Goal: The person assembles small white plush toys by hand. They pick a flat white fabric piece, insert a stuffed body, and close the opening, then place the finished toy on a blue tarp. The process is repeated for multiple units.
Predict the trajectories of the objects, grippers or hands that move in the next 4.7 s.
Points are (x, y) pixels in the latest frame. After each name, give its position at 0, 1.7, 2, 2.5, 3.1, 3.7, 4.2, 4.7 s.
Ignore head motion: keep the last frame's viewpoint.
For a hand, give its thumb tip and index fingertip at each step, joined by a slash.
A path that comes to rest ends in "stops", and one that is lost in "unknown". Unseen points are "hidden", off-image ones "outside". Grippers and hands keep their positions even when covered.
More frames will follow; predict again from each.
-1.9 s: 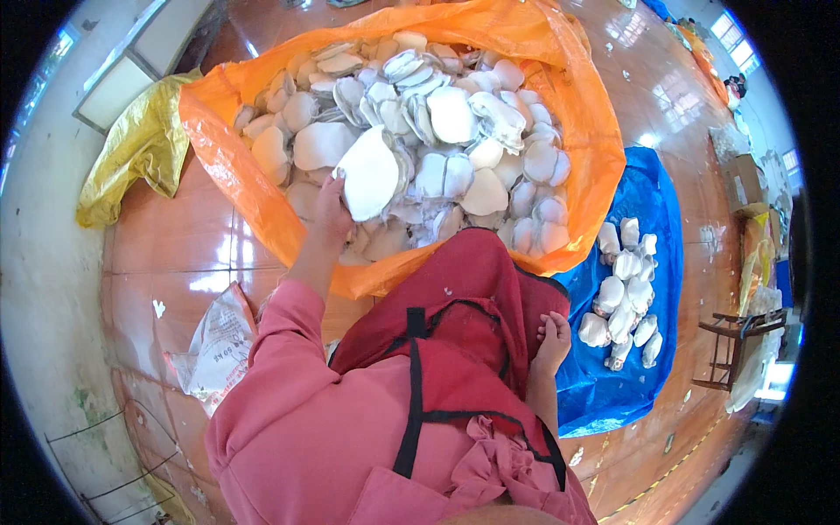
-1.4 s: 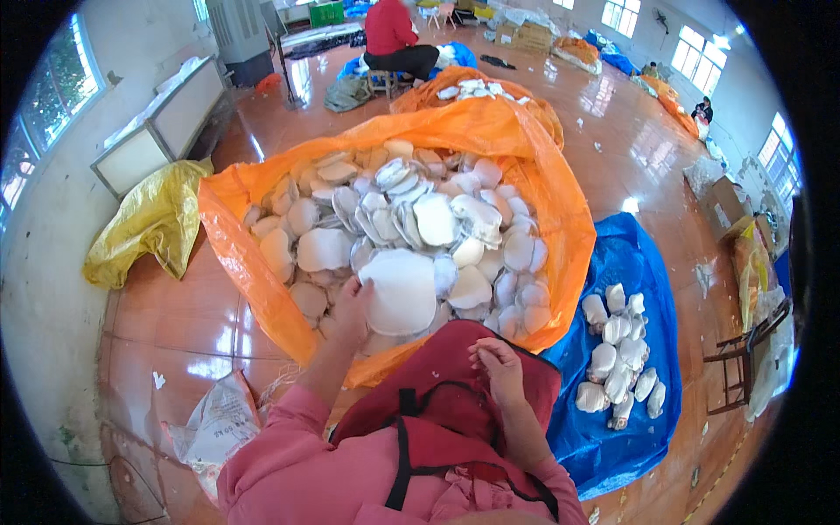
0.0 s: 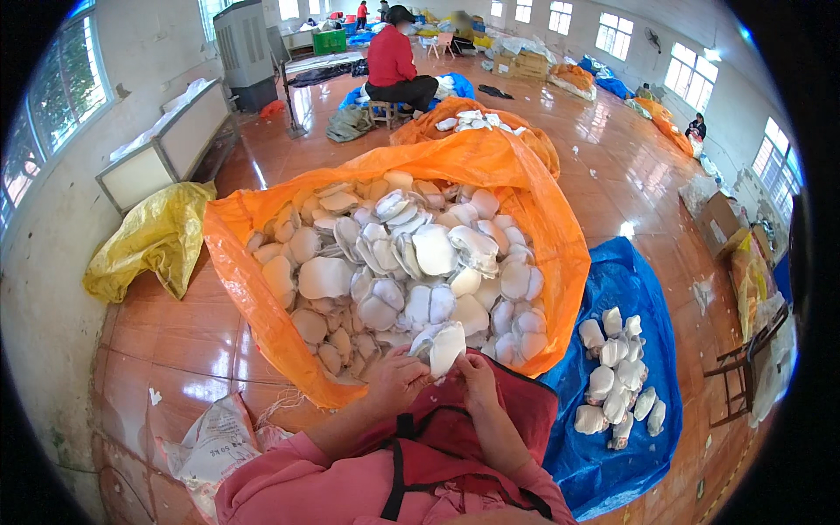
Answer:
left hand: (433, 378)/(425, 376) (434, 356)/(440, 349) (434, 348)/(440, 343) (411, 337)/(406, 325) (409, 341)/(403, 329) (413, 343)/(406, 329) (412, 343)/(405, 328) (414, 342)/(418, 328)
right hand: (460, 355)/(459, 359) (470, 353)/(461, 355) (472, 351)/(463, 354) (470, 354)/(458, 345) (460, 359)/(451, 352) (472, 356)/(461, 364) (470, 358)/(461, 362) (483, 357)/(474, 356)

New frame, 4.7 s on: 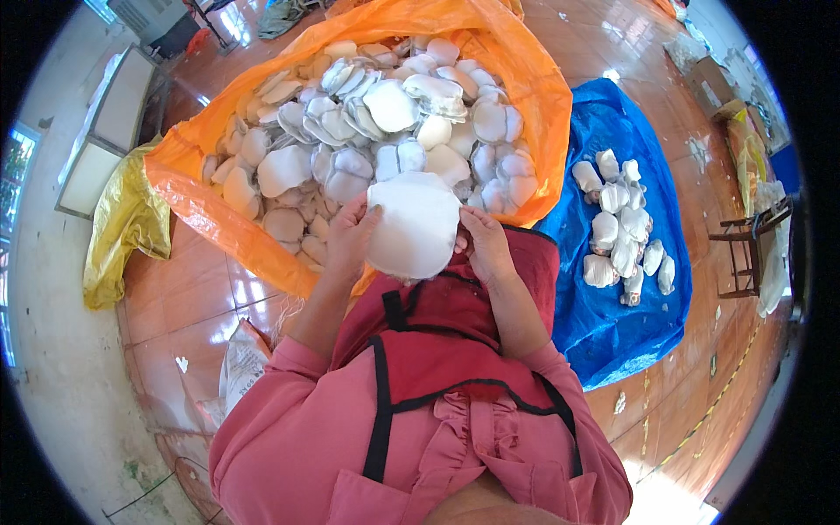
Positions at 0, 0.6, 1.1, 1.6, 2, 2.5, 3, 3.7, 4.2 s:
left hand: (380, 210)/(381, 192) (381, 211)/(372, 195) (425, 233)/(420, 229) stops
right hand: (462, 211)/(452, 211) (451, 218)/(444, 223) (436, 229)/(432, 231) (435, 232)/(431, 231) (432, 232)/(429, 234) stops

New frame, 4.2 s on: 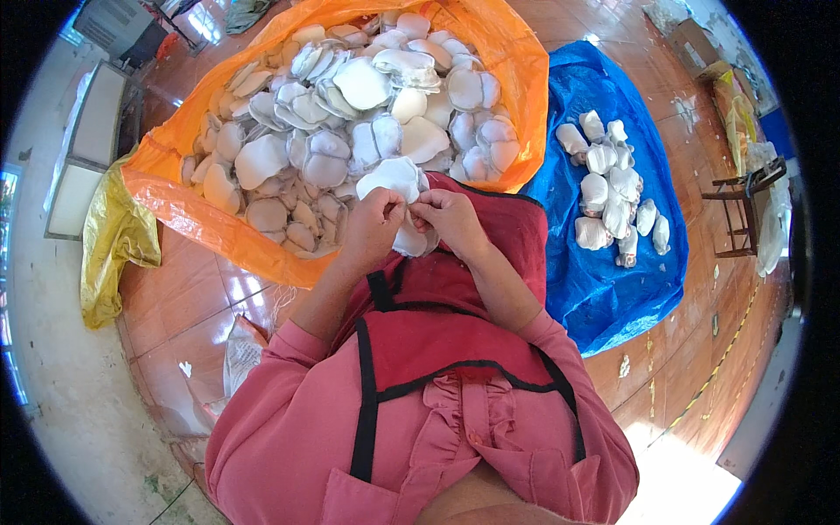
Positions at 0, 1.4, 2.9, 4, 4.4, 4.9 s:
stack of white fabric pieces: (400, 202) (407, 204) (415, 201) (425, 193) (433, 185) (469, 175)
left hand: (400, 206)/(398, 203) (404, 203)/(401, 200) (432, 221)/(433, 213) (435, 221)/(422, 197) (439, 202)/(422, 169) (473, 179)/(459, 149)
right hand: (414, 206)/(412, 212) (426, 209)/(425, 206) (432, 218)/(440, 217) (431, 203)/(433, 201) (462, 190)/(463, 181) (496, 166)/(484, 157)

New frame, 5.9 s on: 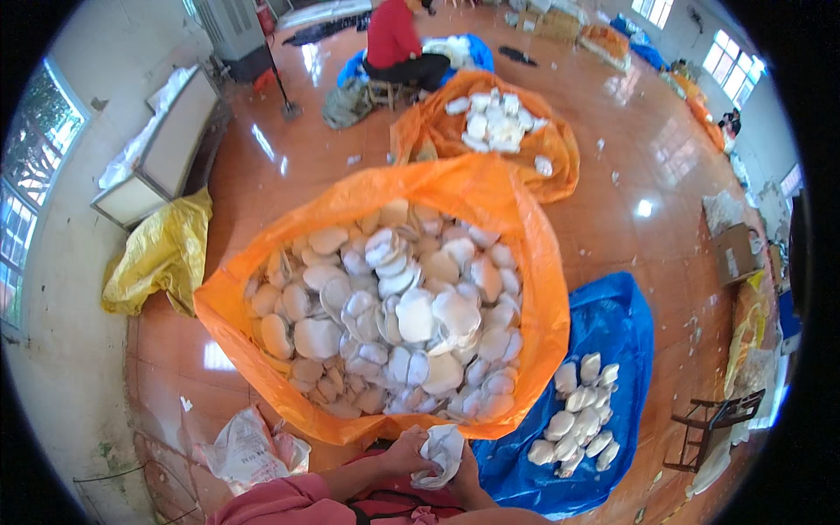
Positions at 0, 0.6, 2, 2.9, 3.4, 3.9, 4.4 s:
stack of white fabric pieces: (438, 455) (443, 481) outside (430, 505) (457, 471) (469, 476) (474, 488)
left hand: (438, 470)/(438, 451) (418, 489)/(390, 502) outside (411, 521)/(437, 479) (449, 459)/(456, 432) (467, 477)/(475, 447) (476, 490)/(481, 465)
right hand: (444, 452)/(438, 440) (484, 443)/(490, 425) (405, 504)/(384, 488) outside/(444, 490) (457, 515)/(486, 466) (462, 509)/(486, 451) (473, 505)/(482, 460)

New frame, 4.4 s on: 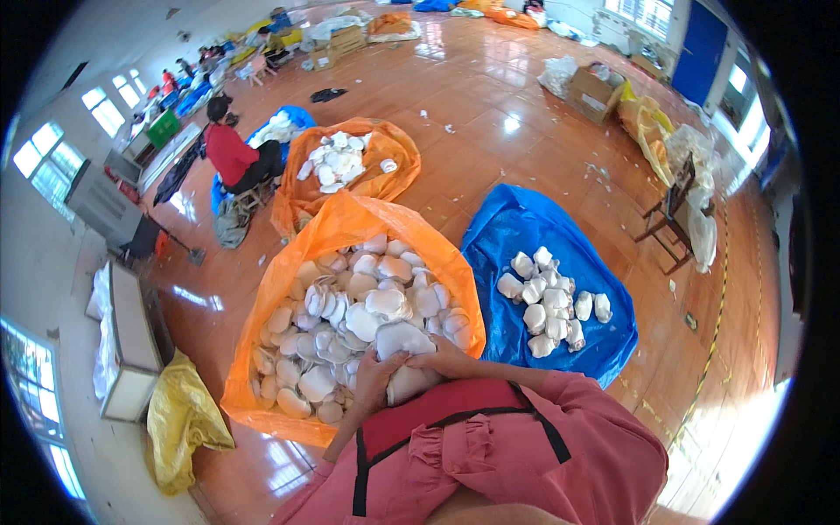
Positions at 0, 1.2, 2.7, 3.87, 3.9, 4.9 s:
stack of white fabric pieces: (406, 357) (419, 372) (414, 377) (418, 384) stops
left hand: (401, 354)/(399, 343) (408, 369)/(411, 357) (397, 370)/(400, 364) (407, 388)/(395, 378) (407, 388)/(395, 378) (410, 414)/(401, 378)
right hand: (408, 364)/(402, 342) (430, 359)/(414, 360) (418, 373)/(410, 360) (421, 387)/(406, 376) (420, 388)/(405, 376) (415, 382)/(410, 371)

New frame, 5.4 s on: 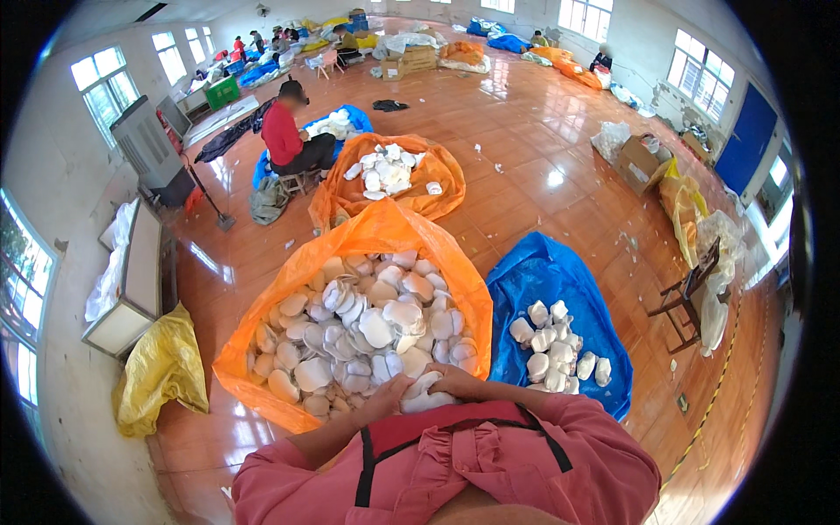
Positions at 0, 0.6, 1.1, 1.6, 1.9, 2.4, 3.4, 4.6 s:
stack of white fabric pieces: (424, 392) (423, 383) (422, 369) (422, 371) (419, 374) (419, 374) (433, 368) (417, 369)
left hand: (419, 413)/(417, 382) (418, 399)/(407, 371) (414, 369)/(406, 348) (413, 360)/(409, 350) (409, 369)/(403, 357) (413, 371)/(403, 358) (419, 363)/(412, 346) (407, 367)/(398, 353)
right hand: (428, 393)/(420, 384) (434, 393)/(426, 370) (426, 386)/(427, 350) (426, 387)/(430, 354) (422, 388)/(429, 362) (420, 382)/(427, 362) (435, 365)/(426, 353) (415, 380)/(425, 364)

